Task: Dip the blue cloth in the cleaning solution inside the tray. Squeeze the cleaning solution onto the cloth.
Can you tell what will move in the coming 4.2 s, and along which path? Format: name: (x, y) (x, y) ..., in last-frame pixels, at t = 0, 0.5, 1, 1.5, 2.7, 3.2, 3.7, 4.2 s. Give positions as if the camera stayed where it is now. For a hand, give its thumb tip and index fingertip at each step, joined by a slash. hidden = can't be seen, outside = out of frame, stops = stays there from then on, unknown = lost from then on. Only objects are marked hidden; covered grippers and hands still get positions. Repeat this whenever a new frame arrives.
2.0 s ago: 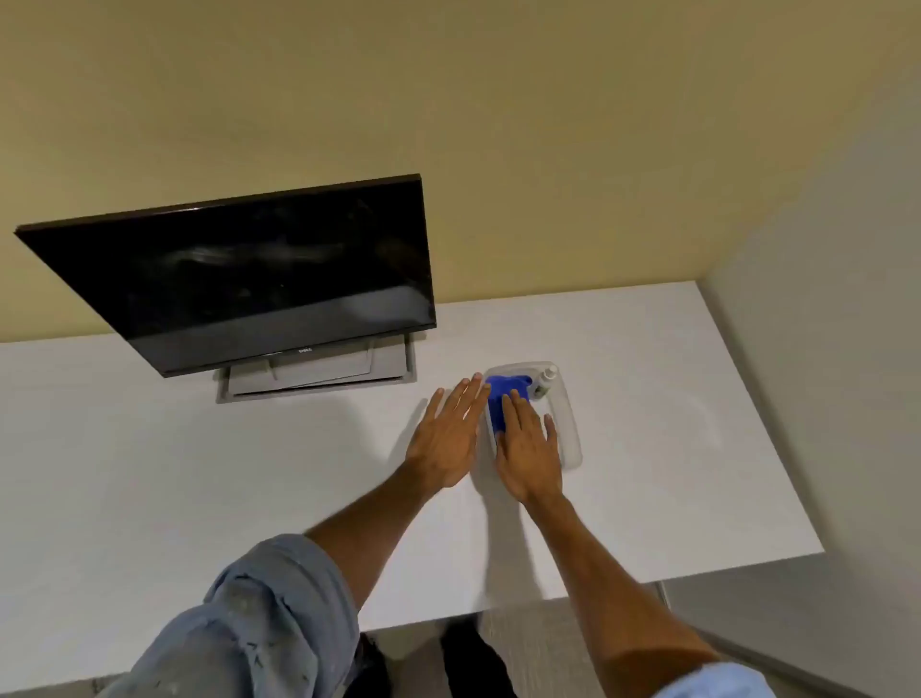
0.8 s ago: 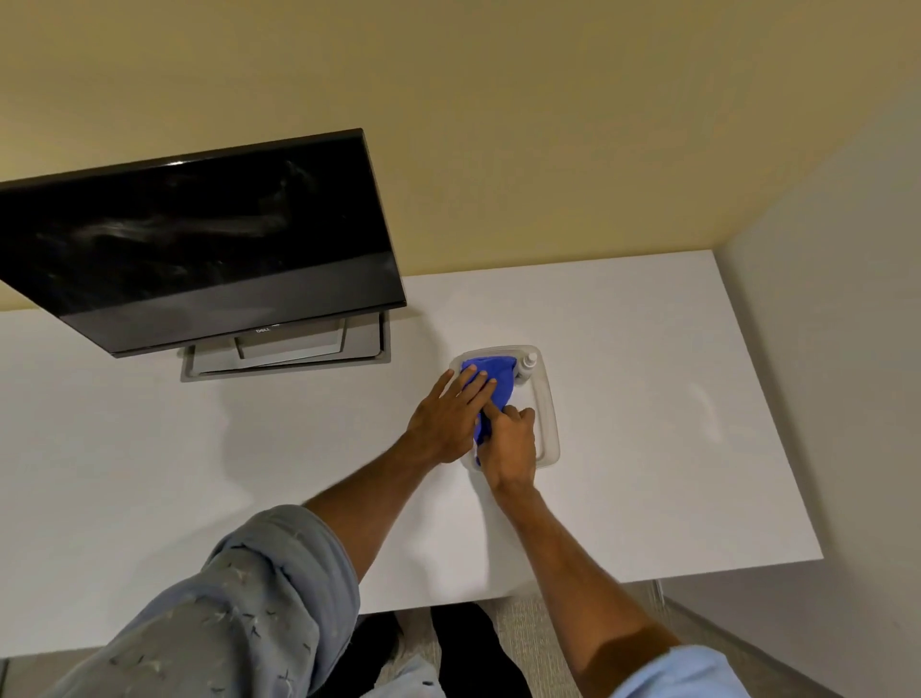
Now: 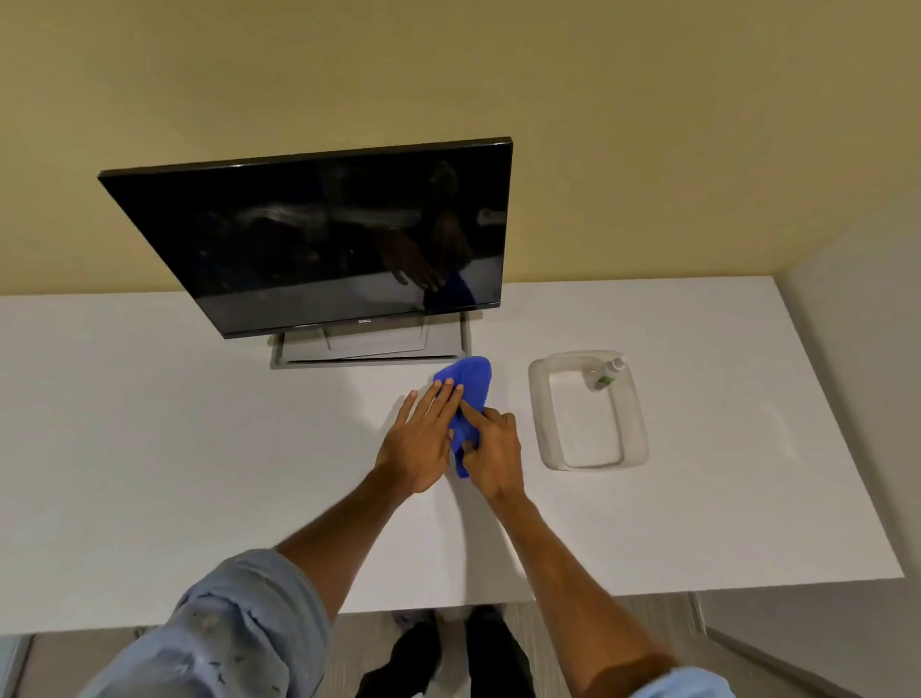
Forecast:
blue cloth: (465, 407) (460, 433) (462, 427) (464, 435) stops
small white spray bottle: (604, 374) (604, 374) (604, 374) (604, 374) (612, 368) (610, 364) (531, 411) hidden
left hand: (454, 427)/(453, 385) (448, 427)/(448, 388) (442, 433)/(445, 396) (445, 418)/(437, 384) (421, 442)/(409, 406) stops
right hand: (468, 431)/(466, 398) (460, 453)/(461, 418) (462, 462)/(478, 426) (446, 470)/(463, 433) (598, 369)/(618, 364) (609, 365)/(618, 359) (533, 396)/(517, 396) (478, 389)/(485, 429)

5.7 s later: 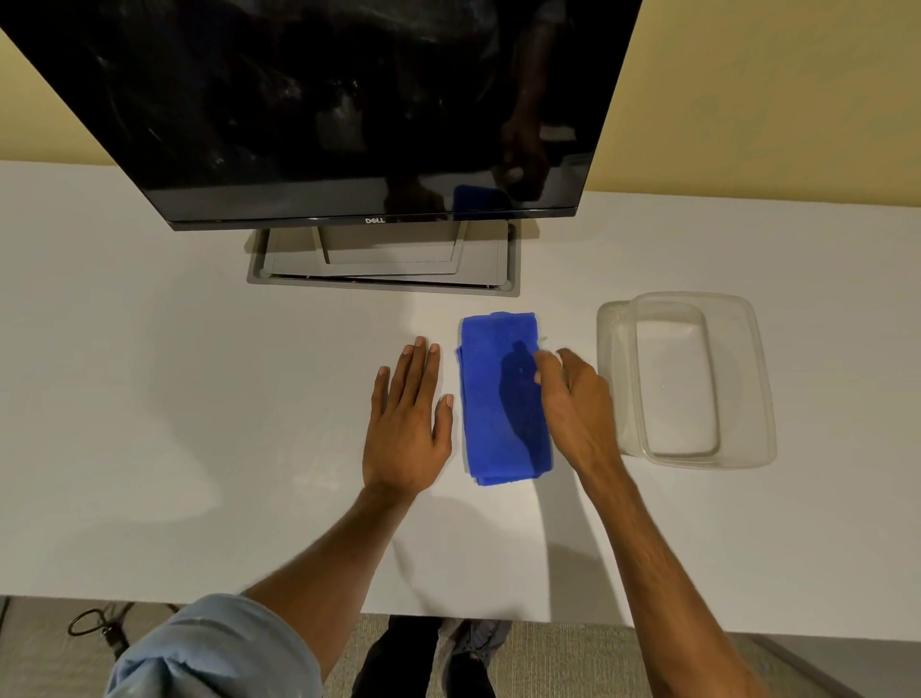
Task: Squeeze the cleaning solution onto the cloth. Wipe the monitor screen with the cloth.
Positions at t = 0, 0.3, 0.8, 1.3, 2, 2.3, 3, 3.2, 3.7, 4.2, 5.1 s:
blue cloth: (504, 399) (504, 399) (504, 399) (504, 399) (498, 390) (500, 389) (493, 387) (479, 369) outside outside (271, 221)
left hand: (446, 395)/(427, 347) (447, 395)/(427, 347) (445, 396)/(428, 347) (446, 397)/(429, 349) (466, 421)/(462, 363) (476, 414)/(465, 355) (458, 412)/(460, 354) (445, 407)/(444, 343) outside outside outside
right hand: (540, 344)/(540, 377) (581, 338)/(584, 331) (584, 343)/(597, 329) (582, 379)/(613, 359) (530, 410)/(520, 391) (538, 405)/(519, 402) (497, 397)/(501, 386) (469, 385)/(476, 364) outside (91, 30)/outside (258, 237)/(149, 205)

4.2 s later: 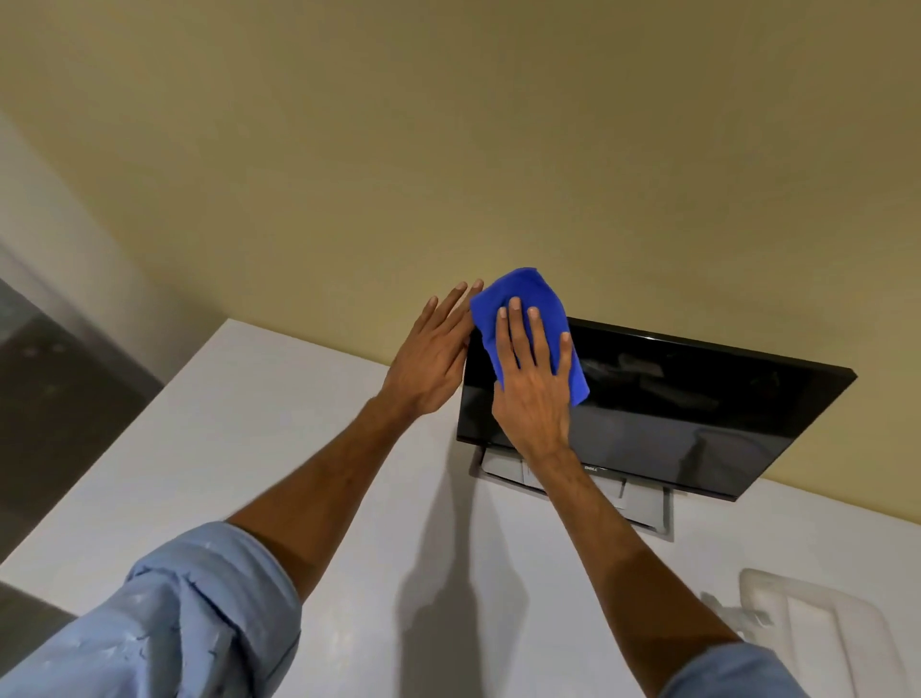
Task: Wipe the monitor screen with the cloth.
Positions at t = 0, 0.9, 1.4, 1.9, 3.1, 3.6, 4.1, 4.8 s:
blue cloth: (528, 331) (516, 446) (527, 382) (597, 368) (635, 377) (623, 371) (779, 412) (514, 411)
left hand: (463, 333)/(483, 292) (467, 321)/(479, 289) (468, 325)/(479, 294) (495, 315)/(505, 297) (497, 315)/(516, 298) stops
right hand: (519, 373)/(514, 310) (520, 464)/(473, 435) (528, 412)/(495, 365) (572, 404)/(599, 345) (601, 395)/(638, 350) (612, 419)/(620, 350) (735, 433)/(800, 400) (488, 437)/(467, 390)

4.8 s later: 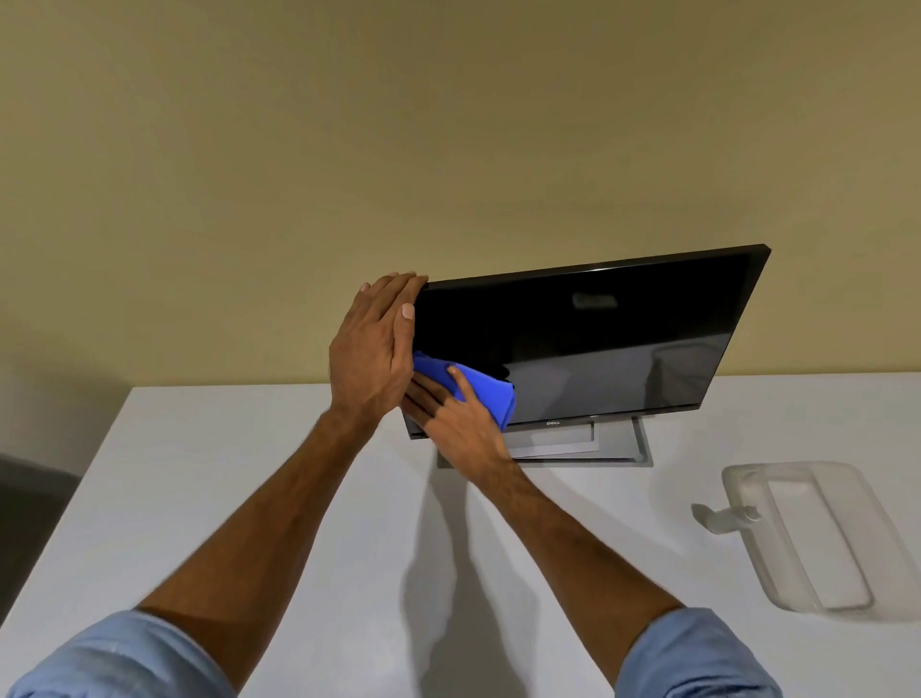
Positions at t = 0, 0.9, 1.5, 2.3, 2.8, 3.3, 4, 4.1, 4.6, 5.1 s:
blue cloth: (460, 390) (465, 396) (468, 401) (655, 368) (449, 424) (626, 373) (555, 400) (501, 406) (564, 402) (553, 364)
left hand: (396, 300)/(409, 275) (401, 300)/(413, 272) (401, 301)/(411, 272) (401, 304)/(410, 271) (400, 301)/(408, 270) (396, 304)/(411, 273) (400, 304)/(411, 272) (399, 305)/(411, 272) (398, 318)/(412, 271) (392, 327)/(412, 274)

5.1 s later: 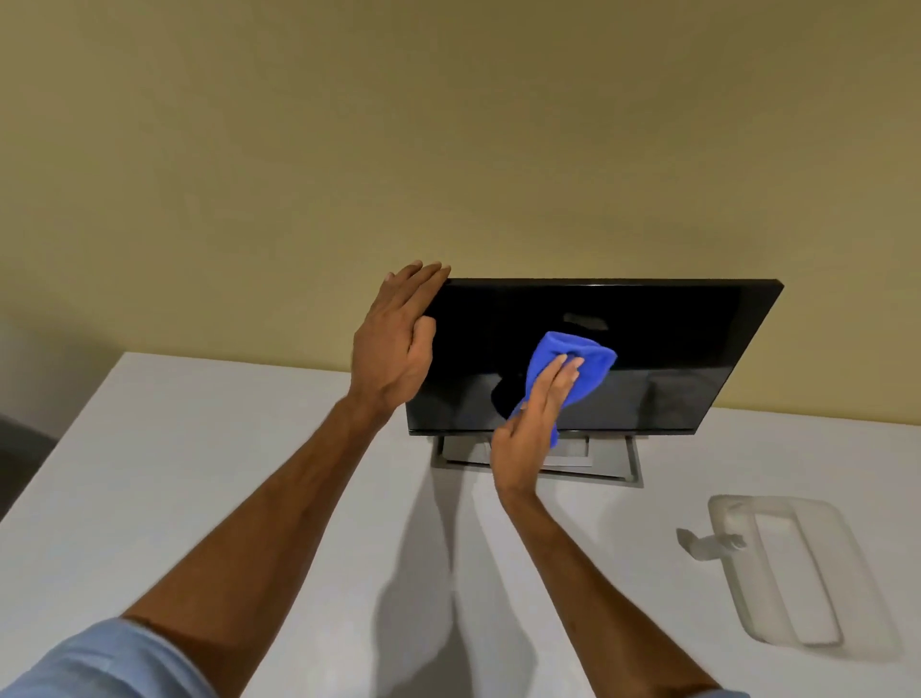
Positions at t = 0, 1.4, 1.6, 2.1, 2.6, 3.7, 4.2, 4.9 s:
blue cloth: (564, 374) (462, 408) (469, 422) (485, 317) (498, 413) (526, 424) (531, 322) (555, 431)
left hand: (418, 317)/(441, 268) (363, 293)/(406, 268) (365, 292)/(406, 266) (382, 293)/(407, 269) (407, 305)/(415, 276) stops
right hand: (528, 418)/(566, 361) (475, 425)/(415, 415) (487, 433)/(423, 434) (513, 345)/(449, 307) (509, 427)/(450, 421) (536, 439)/(478, 433) (557, 342)/(497, 316) (569, 444)/(509, 440)

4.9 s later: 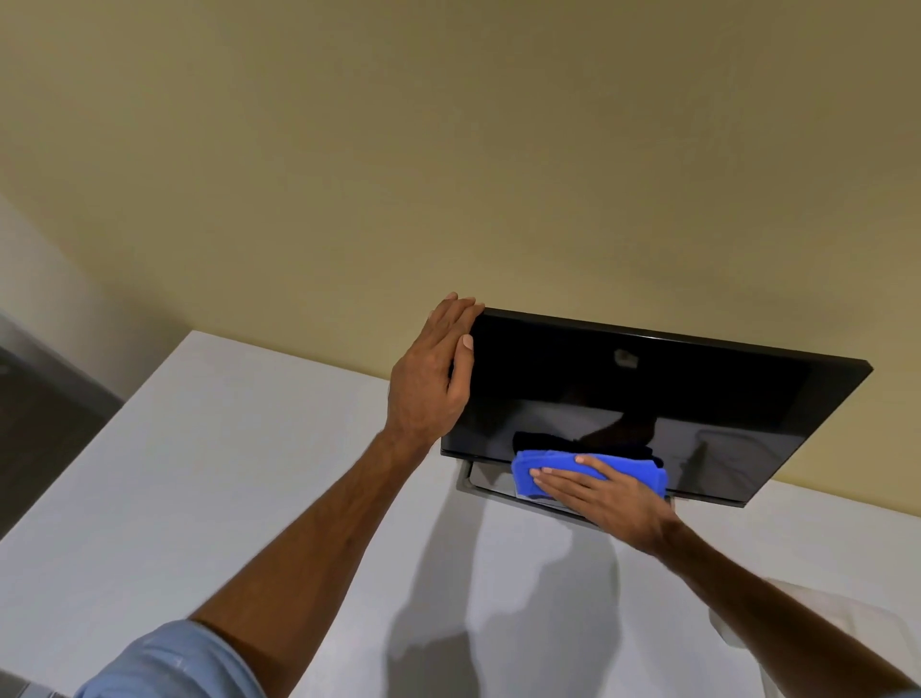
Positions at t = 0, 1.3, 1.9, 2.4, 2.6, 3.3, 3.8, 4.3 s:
blue cloth: (590, 476) (635, 414) (626, 477) (671, 358) (657, 399) (635, 378) (646, 388) (620, 460)
left hand: (459, 336)/(470, 305) (496, 324)/(495, 297) (500, 327)/(501, 301) (499, 329)/(501, 300) (500, 326)/(502, 298) (504, 327)/(503, 302) (500, 333)/(504, 302) (493, 347)/(501, 306)
right hand: (603, 492)/(541, 478) (654, 429)/(589, 408) (646, 488)/(585, 484) (698, 389)/(642, 348) (675, 424)/(624, 387) (631, 431)/(631, 353) (616, 391)/(667, 371) (633, 441)/(672, 463)

